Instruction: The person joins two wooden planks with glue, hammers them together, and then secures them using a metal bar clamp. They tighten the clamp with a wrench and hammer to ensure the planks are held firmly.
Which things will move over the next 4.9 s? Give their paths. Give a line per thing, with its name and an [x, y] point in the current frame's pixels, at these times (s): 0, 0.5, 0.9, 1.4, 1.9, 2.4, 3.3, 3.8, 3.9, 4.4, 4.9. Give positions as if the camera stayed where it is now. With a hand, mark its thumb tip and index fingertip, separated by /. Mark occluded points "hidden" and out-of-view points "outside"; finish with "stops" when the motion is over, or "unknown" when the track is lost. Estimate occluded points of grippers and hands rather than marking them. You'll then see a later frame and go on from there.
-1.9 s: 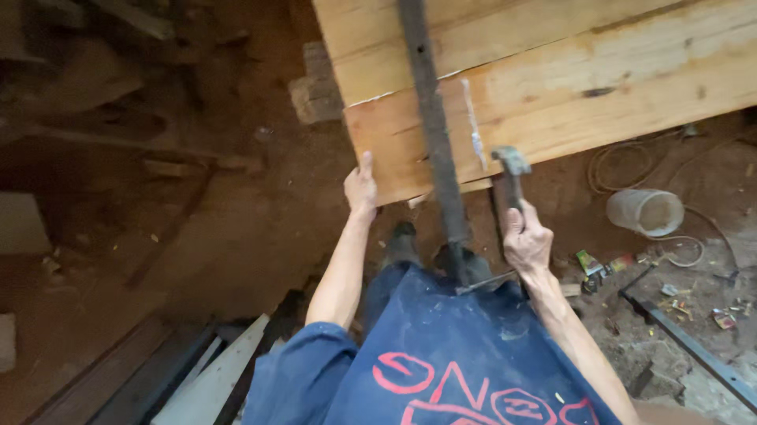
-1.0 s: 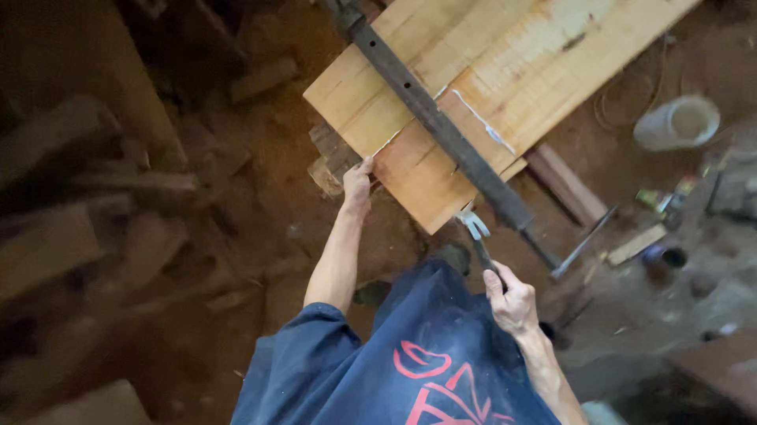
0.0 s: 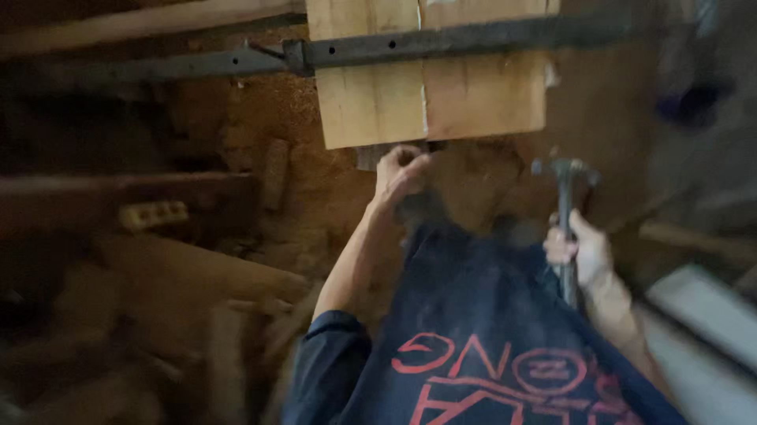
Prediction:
claw hammer: [565, 221] [502, 300] [446, 308] [405, 267] [412, 236] [519, 232] [434, 157] [467, 159] stops
left hand: [422, 157]/[417, 158] [525, 182]/[570, 166] [520, 205]/[553, 194] [508, 183]/[536, 176] [521, 176]/[552, 168] [534, 166]/[553, 153] [339, 137]/[339, 156] [596, 143]/[596, 140] [705, 151]/[704, 145] outside outside
right hand: [576, 210]/[557, 218] [521, 286]/[500, 274] [464, 308]/[444, 307] [430, 260]/[411, 252] [457, 260]/[431, 262] [505, 243]/[482, 242] [432, 173]/[443, 146] [672, 194]/[688, 175] [743, 215]/outside outside outside

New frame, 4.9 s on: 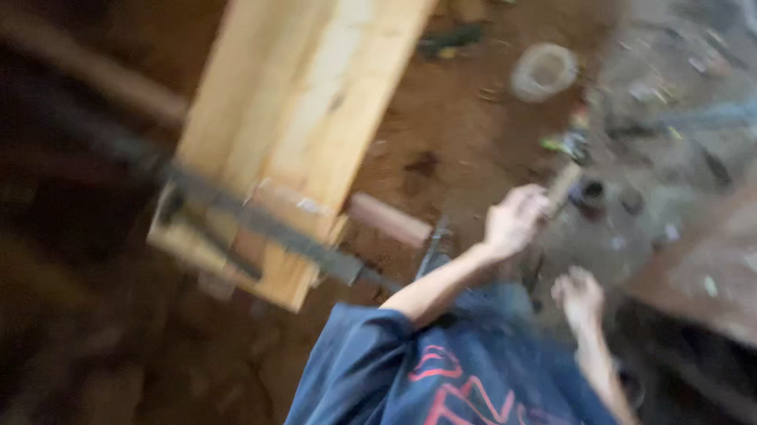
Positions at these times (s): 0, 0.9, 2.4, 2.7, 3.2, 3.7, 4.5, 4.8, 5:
light blue metal bar clamp: [712, 118] outside outside outside outside outside outside outside outside
left hand: [541, 203]/[539, 194] [749, 59]/[728, 61] outside outside outside outside outside outside outside
right hand: [562, 276]/[569, 264] outside outside outside outside outside outside outside outside

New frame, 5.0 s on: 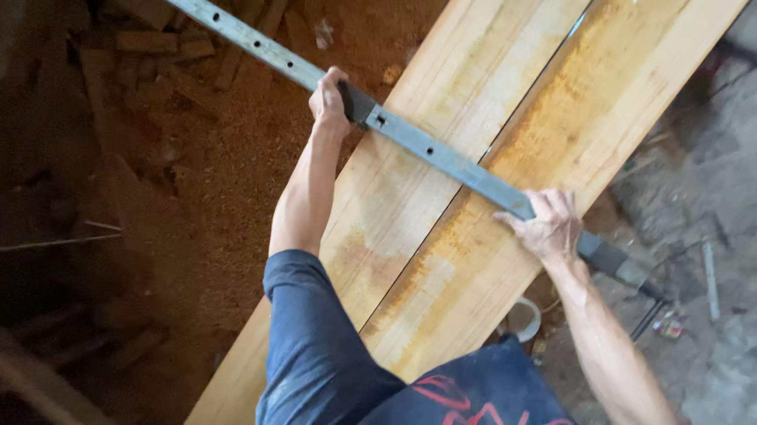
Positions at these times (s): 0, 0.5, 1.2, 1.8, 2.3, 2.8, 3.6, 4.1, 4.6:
light blue metal bar clamp: [386, 123] [371, 106] [355, 62] stops
white plastic tub: [520, 319] [520, 319] [520, 319] [520, 319] [520, 319] [539, 326] [619, 415] stops
thin wooden stick: hidden hidden [511, 330] [511, 330] [511, 330] [511, 363] [507, 370] hidden hidden
left hand: [344, 73]/[344, 82] [350, 46]/[347, 57] [593, 346]/[590, 336] [530, 375]/[518, 372] [532, 364]/[526, 350] [548, 361]/[541, 358] [531, 372]/[524, 376] [522, 373]/[518, 356] [508, 360]/[496, 340]
right hand: [494, 221]/[523, 198] [504, 199]/[544, 175] [567, 374]/[571, 370] [541, 415]/[539, 413] [518, 342]/[522, 346] [515, 342]/[515, 340] [546, 391]/[548, 395] [566, 409]/[562, 394] [642, 387]/[637, 389]

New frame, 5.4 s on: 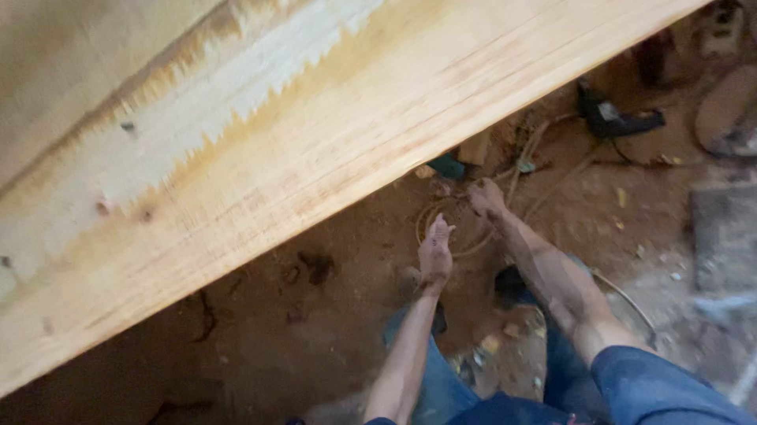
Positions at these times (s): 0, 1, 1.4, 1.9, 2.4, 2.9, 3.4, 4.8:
short orange-brown wood block: [475, 146] [447, 108] [489, 214] [707, 148] [685, 100] [694, 125] [678, 139] [619, 331]
left hand: [440, 224]/[438, 214] [427, 198]/[420, 189] [489, 250]/[485, 236] [699, 221]/[705, 164] [685, 142]/[687, 92] [695, 140]/[684, 110] [676, 166]/[689, 117] outside
right hand: [467, 184]/[475, 182] [442, 150]/[440, 137] [502, 285]/[494, 254] outside [745, 185]/outside outside outside [624, 277]/[638, 234]

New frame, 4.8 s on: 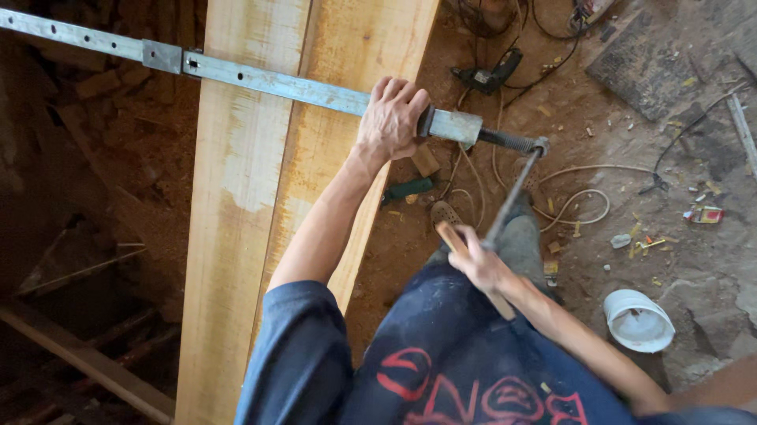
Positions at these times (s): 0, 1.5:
light blue metal bar clamp: [237, 76] [294, 6]
short orange-brown wood block: [475, 270] [434, 145]
right hand: [450, 255]/[455, 226] [435, 143]/[433, 127]

